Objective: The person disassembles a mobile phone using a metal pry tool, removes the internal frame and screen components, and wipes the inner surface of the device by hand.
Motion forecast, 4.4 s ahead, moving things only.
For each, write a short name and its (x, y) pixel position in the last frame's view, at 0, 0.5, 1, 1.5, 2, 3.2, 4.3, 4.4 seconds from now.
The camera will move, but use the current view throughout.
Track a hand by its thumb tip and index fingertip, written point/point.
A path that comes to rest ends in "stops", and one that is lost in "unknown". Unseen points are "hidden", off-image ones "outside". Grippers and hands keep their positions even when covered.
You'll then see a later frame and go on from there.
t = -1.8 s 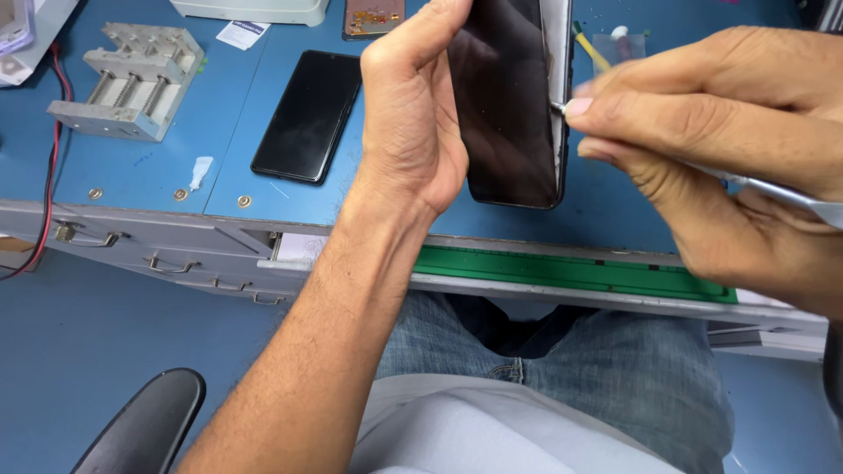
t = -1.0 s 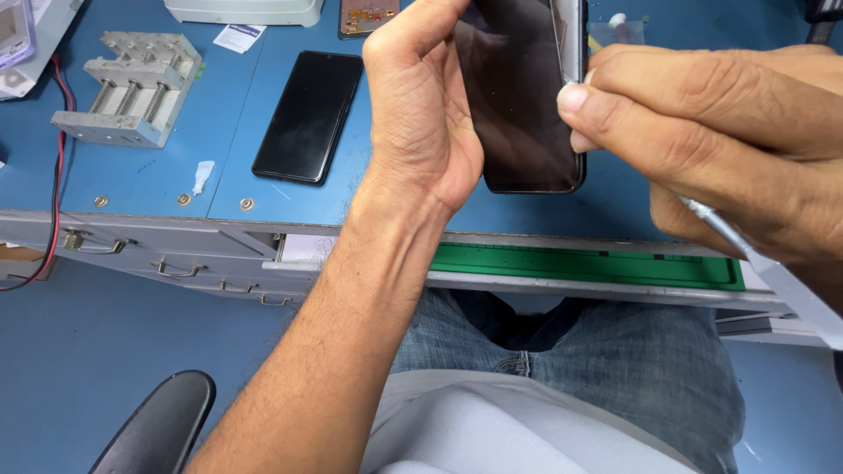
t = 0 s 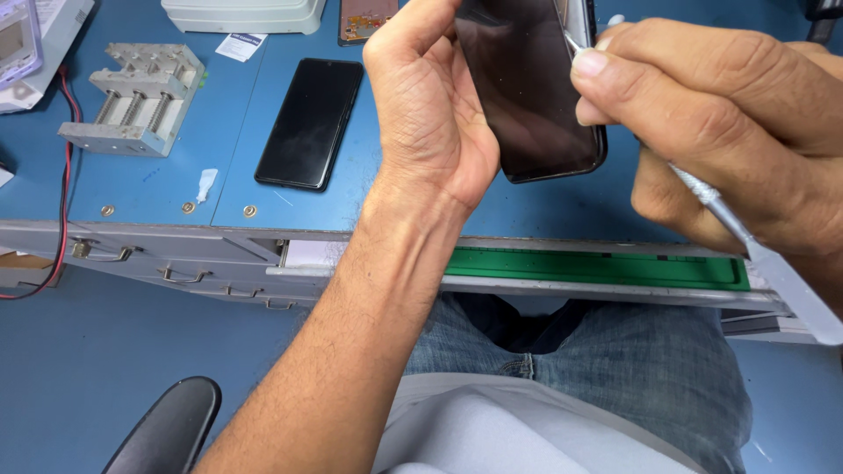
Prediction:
phone body with silver inner frame: (543, 68) (538, 64) (522, 65) (511, 70) (567, 59) (541, 80) (529, 102) (523, 97)
black phone screen with copper foil backing: (524, 71) (520, 67) (506, 68) (490, 74) (549, 65) (512, 83) (508, 105) (502, 101)
metal pry tool: (701, 190) (693, 180) (669, 160) (708, 40) (746, 116) (711, 5) (728, 162) (726, 164)
left hand: outside outside outside outside outside outside (434, 3)/(508, 16) (435, 14)/(507, 23)
right hand: (642, 83)/(594, 72) (642, 73)/(599, 65) (622, 64)/(586, 45) (582, 45)/(562, 24) (696, 52)/(634, 46) (821, 16)/(680, 54) (583, 168)/(560, 141) (590, 167)/(569, 133)

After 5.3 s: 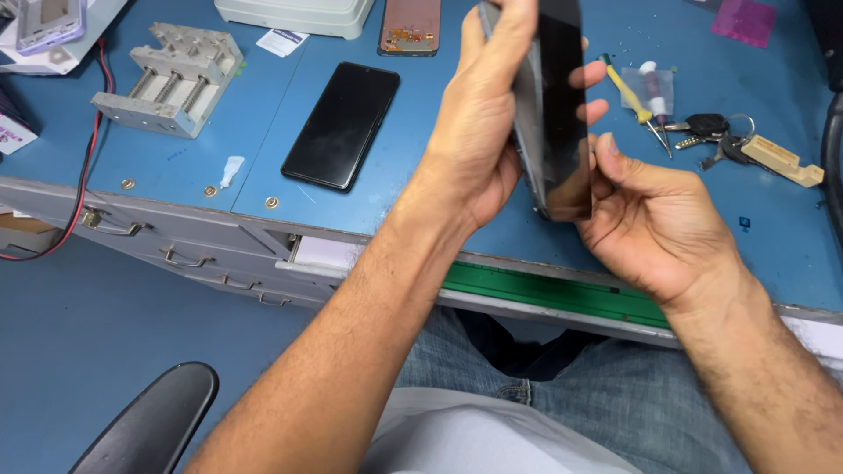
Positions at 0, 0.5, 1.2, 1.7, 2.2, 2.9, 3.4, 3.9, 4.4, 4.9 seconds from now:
phone body with silver inner frame: (529, 105) (539, 99) (517, 84) (534, 79) (532, 82) (536, 88) (521, 90) (499, 108) (488, 106) (474, 96)
black phone screen with copper foil backing: (562, 103) (579, 82) (552, 65) (572, 59) (568, 62) (578, 65) (549, 60) (524, 78) (511, 74) (507, 66)
metal pry tool: hidden hidden (737, 149) (739, 134) (723, 142) (725, 127) (734, 215) (716, 128) (682, 183) (668, 170)
left hand: (515, 3)/outside outside outside/(481, 44) outside/(458, 66) outside/(509, 27) outside/(534, 11) outside outside outside/(406, 11) (474, 10)/(404, 13)
right hand: (612, 143)/(598, 127) (601, 139)/(594, 133) (770, 167)/(725, 167) (782, 134)/(716, 151) (757, 125)/(711, 143) (757, 109)/(716, 131) (619, 161)/(625, 141) (601, 125)/(597, 124) (568, 131)/(564, 137) (564, 123)/(555, 128)

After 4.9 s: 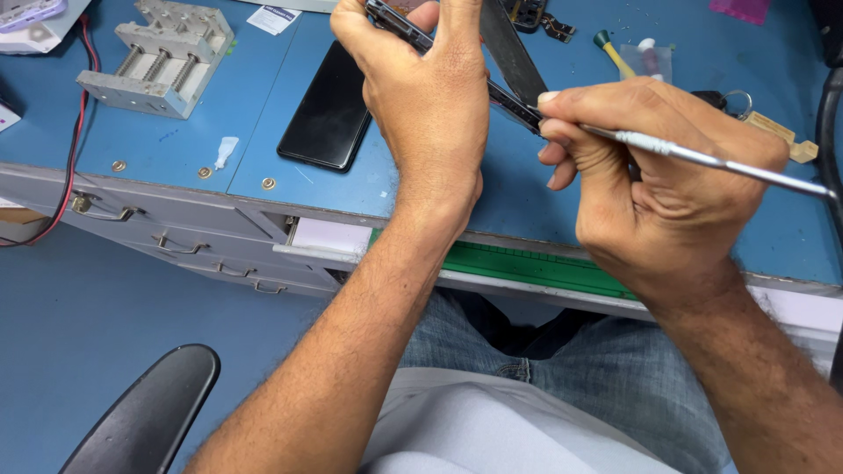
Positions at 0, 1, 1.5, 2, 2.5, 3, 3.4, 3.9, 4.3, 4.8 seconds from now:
phone body with silver inner frame: (469, 76) (456, 84) (469, 100) (500, 115) (526, 118) (526, 140) (528, 134) (541, 137) (541, 141) (540, 160)
black phone screen with copper foil backing: (503, 45) (473, 42) (467, 59) (495, 69) (546, 100) (550, 121) (553, 115) (560, 112) (566, 107) (578, 83)
metal pry tool: (672, 150) (596, 165) (704, 68) (616, 132) hidden hidden hidden hidden hidden (635, 134)
left hand: outside outside/(374, 25) (458, 1)/(366, 39) (518, 5)/(414, 32) (574, 42)/(498, 47) (568, 69)/(482, 35) (566, 46)/(488, 52) (565, 62)/(488, 53) (574, 71)/(488, 36) (587, 95)/(485, 25)
right hand: (564, 102)/(556, 107) (528, 109)/(520, 99) (663, 66)/(643, 79) (583, 74)/(591, 81) (577, 148)/(519, 99) (568, 159)/(528, 112) (573, 147)/(561, 104) (577, 136)/(581, 114) (591, 131)/(593, 109) (616, 109)/(610, 75)

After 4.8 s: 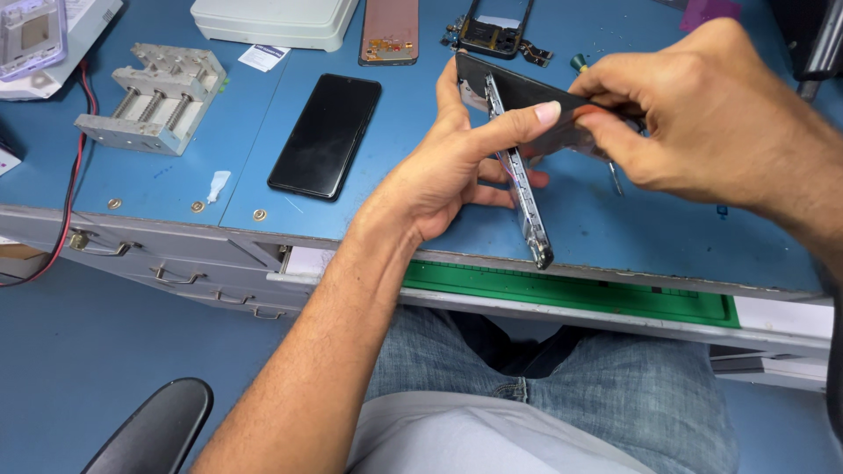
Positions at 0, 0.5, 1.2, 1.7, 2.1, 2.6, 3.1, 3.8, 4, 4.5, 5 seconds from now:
phone body with silver inner frame: (518, 176) (510, 178) (499, 186) (463, 166) (384, 166) (433, 125) (465, 90) (407, 108) (415, 110) (457, 105) (391, 89)
black phone screen with copper foil backing: (548, 103) (560, 88) (571, 52) (649, 4) (641, 17) (621, 47) stops
left hand: (552, 116)/(460, 51) (547, 138)/(449, 65) (540, 153)/(489, 72) (452, 90)/(385, 49) (287, 90)/(421, 64) (338, 47)/(444, 10) (376, 7)/outside (315, 29)/(409, 6) (324, 33)/(418, 1) outside/(486, 22) (282, 12)/outside
right hand: (586, 125)/(578, 94) (603, 84)/(598, 49) (636, 18)/(631, 19) (643, 4)/(640, 6) (562, 41)/(557, 29) (521, 93)/(521, 58) (498, 158)/(499, 117) (664, 46)/(641, 71) (580, 48)/(555, 64) (478, 74)/(490, 90) (655, 77)/(622, 124)

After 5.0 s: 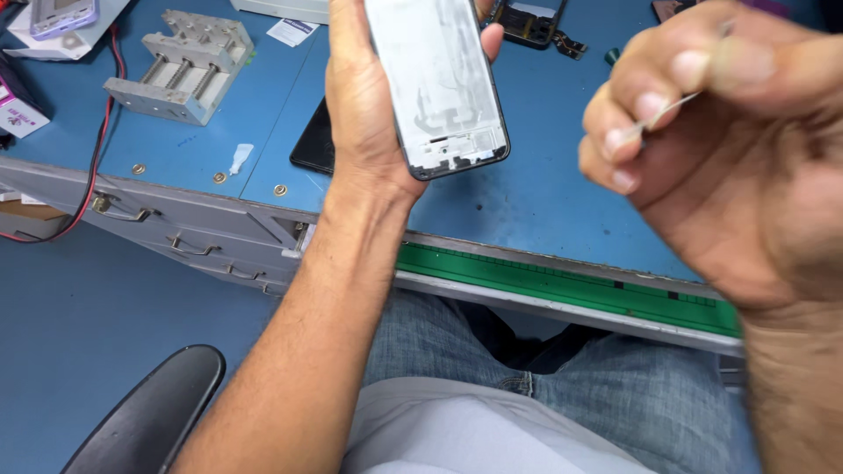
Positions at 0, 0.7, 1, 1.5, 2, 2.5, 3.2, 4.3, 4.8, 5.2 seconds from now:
phone body with silver inner frame: (437, 68) (492, 74) (516, 80) (520, 81) (470, 57) (527, 75) (576, 88) (601, 75) (600, 77) (559, 62)
left hand: outside outside outside outside/(530, 4) outside outside outside outside/(637, 9) outside outside
right hand: (727, 71)/(687, 117) (571, 121)/(570, 108) (558, 113)/(554, 109) (600, 90)/(594, 109) (651, 187)/(664, 180) (720, 217)/(768, 216) (797, 71)/(823, 25) (556, 197)/(579, 167) (607, 192)/(598, 212) (826, 160)/(802, 240)

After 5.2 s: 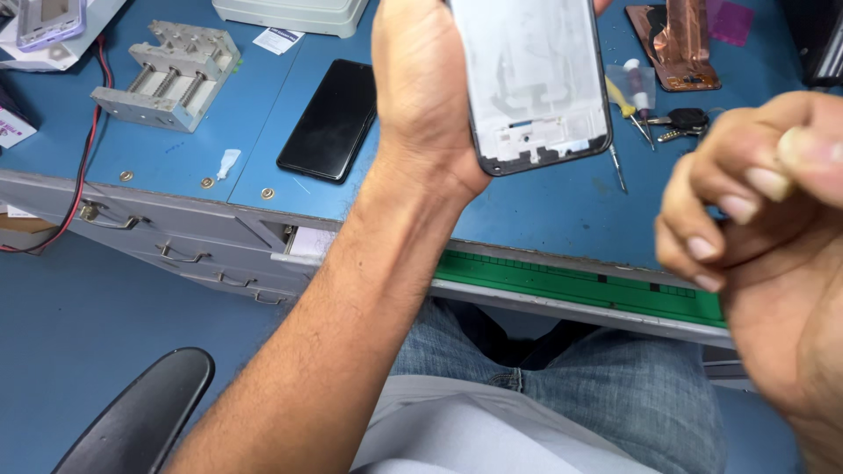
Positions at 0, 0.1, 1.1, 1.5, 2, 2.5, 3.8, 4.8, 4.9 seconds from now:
phone body with silver inner frame: (532, 55) (521, 48) (541, 62) (539, 74) (518, 82) (552, 139) (583, 176) (591, 183) (591, 183)
left hand: outside outside outside outside outside (388, 92)/(474, 52) (458, 123)/(561, 111) (460, 132)/(555, 121) (459, 135)/(555, 122)
right hand: (784, 140)/(766, 217) (758, 129)/(753, 230) (627, 95)/(615, 98) (612, 68)/(593, 105) (635, 118)/(590, 112) (672, 107)/(653, 97) (685, 110)/(682, 94) (692, 116)/(677, 104) (685, 120)/(673, 109)

